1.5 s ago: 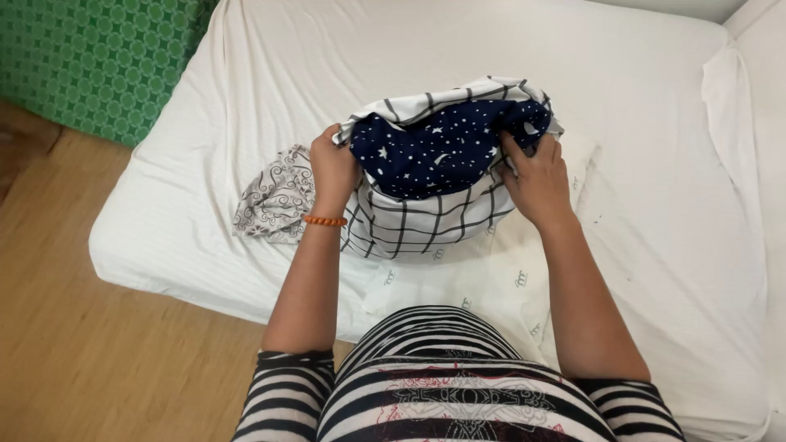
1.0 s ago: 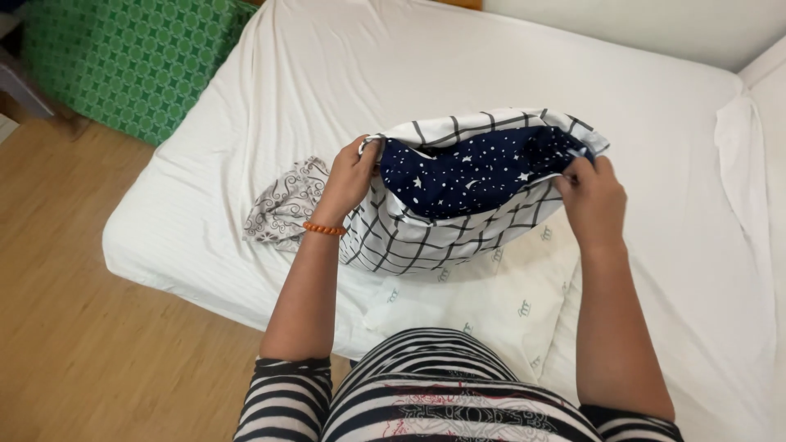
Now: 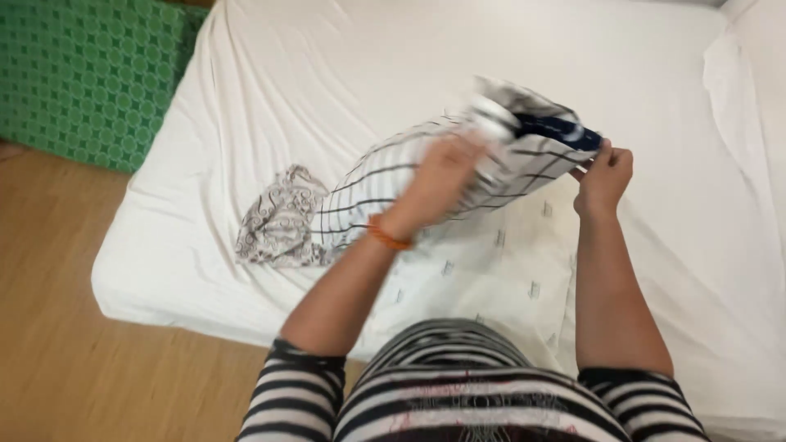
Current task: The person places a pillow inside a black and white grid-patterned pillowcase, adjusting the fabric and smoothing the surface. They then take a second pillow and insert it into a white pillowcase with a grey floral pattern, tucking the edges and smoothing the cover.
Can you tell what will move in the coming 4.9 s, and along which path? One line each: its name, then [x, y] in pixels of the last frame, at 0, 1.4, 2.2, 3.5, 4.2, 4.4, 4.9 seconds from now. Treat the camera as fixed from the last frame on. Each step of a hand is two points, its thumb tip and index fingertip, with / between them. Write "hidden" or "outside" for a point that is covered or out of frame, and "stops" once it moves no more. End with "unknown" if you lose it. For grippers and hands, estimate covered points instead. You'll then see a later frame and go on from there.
black and white grid pillowcase: [448, 172] [463, 230] [480, 237] [503, 143] [484, 184] [475, 181] [471, 188]
left hand: [486, 148]/[490, 174] [474, 287]/[440, 234] [459, 262]/[434, 240] [462, 102]/[443, 104] [496, 278]/[445, 226] [480, 297]/[441, 235] [444, 276]/[436, 240]
right hand: [607, 140]/[600, 151] [489, 240]/[496, 214] [517, 208]/[519, 193] [529, 203]/[534, 198] [486, 171]/[490, 135] [480, 207]/[478, 182] [500, 179]/[507, 154]

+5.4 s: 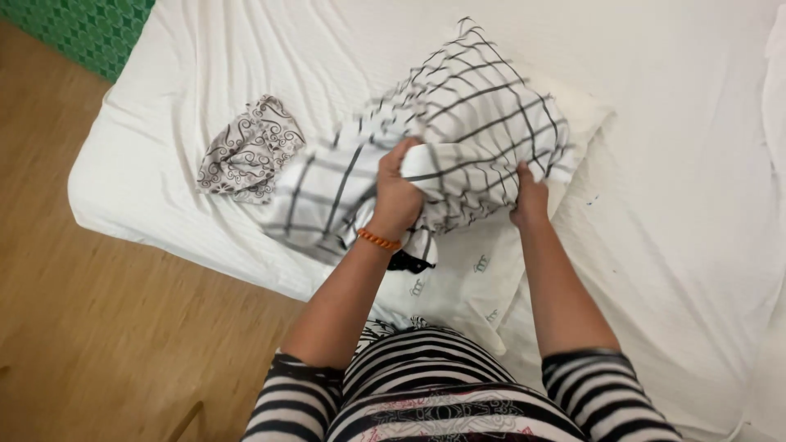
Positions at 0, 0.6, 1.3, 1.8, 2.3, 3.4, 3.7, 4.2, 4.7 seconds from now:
black and white grid pillowcase: [436, 153] [484, 185] [489, 180] [472, 185] [467, 194] [497, 169] [479, 167] [472, 153] [482, 155]
navy star-patterned pillow: hidden hidden hidden hidden hidden hidden [352, 174] [377, 188] [400, 161]
left hand: [438, 162]/[434, 152] [374, 210]/[384, 194] [458, 247]/[456, 187] [457, 267]/[463, 206] [456, 270]/[466, 211] [376, 216]/[375, 217] [389, 194]/[384, 204] [346, 142]/[349, 139] [391, 155]/[407, 161]
right hand: [522, 164]/[520, 164] [535, 264]/[540, 270] [504, 183]/[518, 155] [510, 186]/[524, 159] [555, 159]/[571, 142] [477, 233]/[506, 208] [381, 232]/[402, 194] [484, 180]/[483, 166] [473, 214]/[477, 201]

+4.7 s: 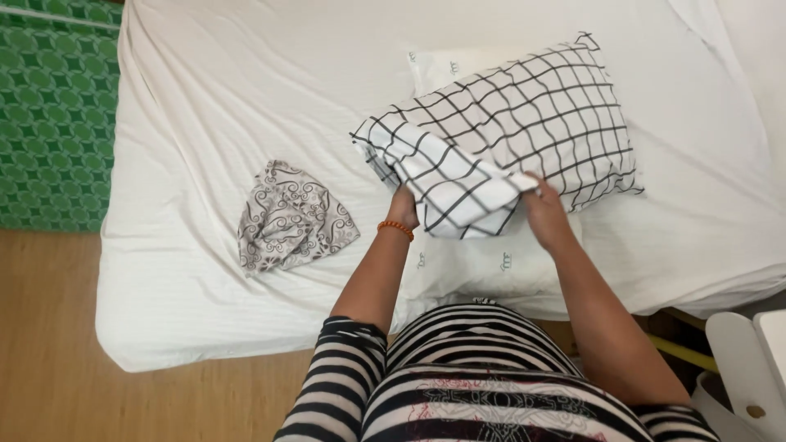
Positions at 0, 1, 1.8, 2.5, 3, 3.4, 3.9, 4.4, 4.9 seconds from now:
black and white grid pillowcase: [504, 135] [601, 76] [412, 192] [419, 210] [409, 205] [414, 199] [414, 189] [431, 186] [436, 185]
navy star-patterned pillow: [448, 163] [504, 59] [488, 258] [508, 249] [501, 246] [501, 246] [503, 226] stops
left hand: [414, 170]/[426, 171] [568, 91]/[543, 24] [510, 228]/[497, 207] [517, 218]/[510, 216] [486, 249]/[482, 240] [491, 298]/[467, 276] [484, 259]/[476, 264] [510, 286]/[492, 287] [530, 242]/[510, 250]
right hand: [525, 188]/[521, 175] [526, 155]/[502, 156] [549, 200]/[542, 195] [538, 154]/[530, 152] [526, 252]/[513, 234] [530, 269]/[511, 254] [517, 275]/[512, 265] [558, 261]/[537, 254] [551, 192]/[544, 187]

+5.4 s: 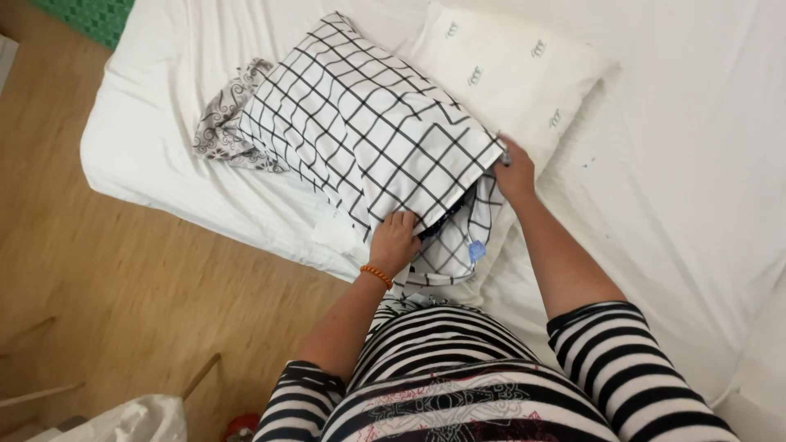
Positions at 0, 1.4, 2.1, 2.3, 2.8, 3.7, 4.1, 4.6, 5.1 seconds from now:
black and white grid pillowcase: [375, 141] [361, 137] [355, 130] [351, 127] [347, 118] [358, 144] [352, 128] [330, 100] [412, 92]
left hand: [417, 236]/[412, 222] [367, 206]/[370, 201] [315, 189]/[333, 169] [321, 195]/[343, 175] [349, 209]/[369, 194] [319, 176]/[324, 161] [293, 143]/[286, 160] [282, 98]/[296, 95] [345, 149]/[354, 146]
right hand: [497, 159]/[506, 133] [422, 197]/[422, 168] [367, 189]/[373, 163] [413, 216]/[424, 196] [415, 211]/[423, 211] [454, 214]/[465, 219] [386, 195]/[426, 198] [399, 132]/[409, 121] [553, 163]/[576, 134]

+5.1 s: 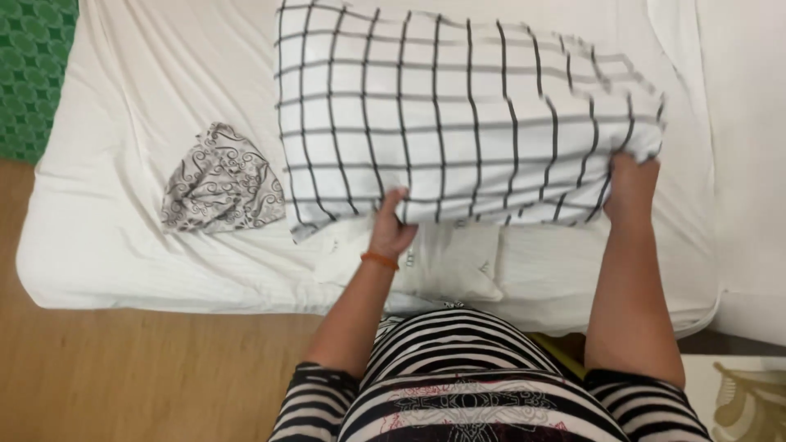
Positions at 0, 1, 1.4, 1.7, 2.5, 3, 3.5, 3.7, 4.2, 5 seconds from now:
black and white grid pillowcase: [461, 123] [450, 156] [442, 158] [439, 164] [452, 167] [466, 150] [487, 156] [494, 158] [510, 193] [465, 154]
left hand: [403, 191]/[408, 186] [426, 200]/[397, 146] [427, 199]/[398, 149] [426, 198]/[395, 152] [427, 202]/[397, 155] [385, 202]/[334, 209] [422, 211]/[404, 228] [425, 198]/[401, 214] [329, 135]/[331, 179] [396, 200]/[345, 209]
right hand: [614, 156]/[623, 127] [420, 174]/[414, 147] [444, 155]/[451, 128] [473, 127]/[486, 105] [505, 198]/[511, 174] [539, 211]/[556, 224] [535, 194]/[524, 190] [578, 165]/[571, 157] [585, 84]/[626, 61] [479, 218]/[470, 175]

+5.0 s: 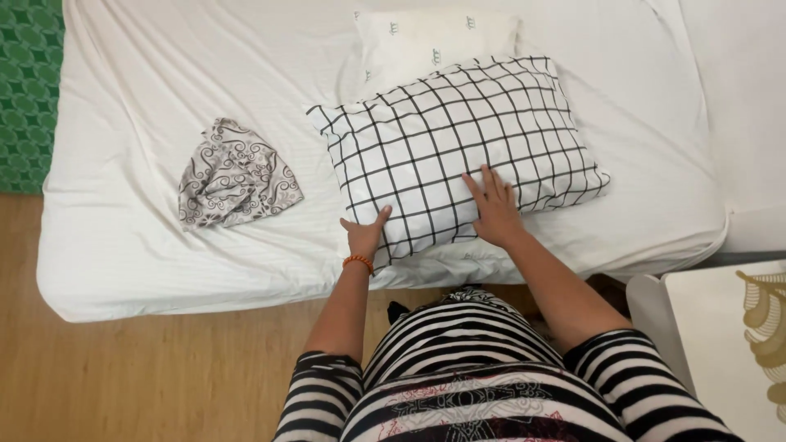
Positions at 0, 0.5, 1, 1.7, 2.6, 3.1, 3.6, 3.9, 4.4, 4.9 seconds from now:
black and white grid pillowcase: [457, 153] [488, 125] [422, 174] [414, 180] [443, 189] [419, 194] [406, 196] [405, 201] [411, 202] [416, 198]
navy star-patterned pillow: hidden hidden hidden hidden hidden [467, 137] [490, 111] [482, 119] [470, 131] [494, 167]
left hand: [390, 209]/[338, 223] [438, 162]/[435, 159] [356, 224]/[316, 196] [482, 230]/[469, 201] [473, 231]/[464, 218] [379, 234]/[369, 219] [414, 241]/[402, 218] [504, 184]/[487, 171] [447, 150]/[438, 149] [458, 145]/[451, 144]
right hand: [479, 218]/[465, 175] [537, 172]/[553, 145] [432, 235]/[434, 196] [545, 189]/[541, 183] [538, 133]/[526, 132] [514, 151]/[495, 163] [478, 176]/[472, 191] [477, 194]/[465, 197] [484, 186]/[499, 195] [510, 150]/[520, 122]

